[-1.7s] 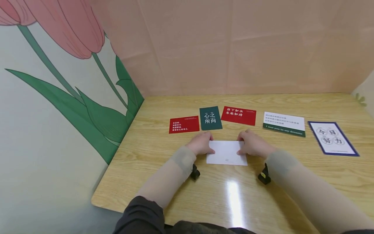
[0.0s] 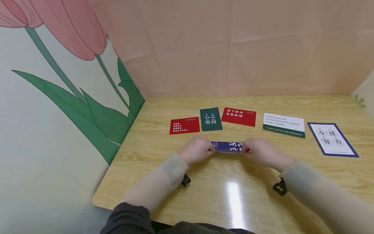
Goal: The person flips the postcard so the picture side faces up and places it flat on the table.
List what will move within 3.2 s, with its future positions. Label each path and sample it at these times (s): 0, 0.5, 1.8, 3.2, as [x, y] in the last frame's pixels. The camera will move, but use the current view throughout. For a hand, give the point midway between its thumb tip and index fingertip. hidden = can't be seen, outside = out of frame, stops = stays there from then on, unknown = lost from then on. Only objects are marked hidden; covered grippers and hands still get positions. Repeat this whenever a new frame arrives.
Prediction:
postcard with blue front and white back: [228, 147] [227, 150] [227, 151] [244, 144]
left hand: [221, 153] [222, 160] [222, 154] [245, 167]
right hand: [251, 154] [252, 161] [252, 163] [251, 144]

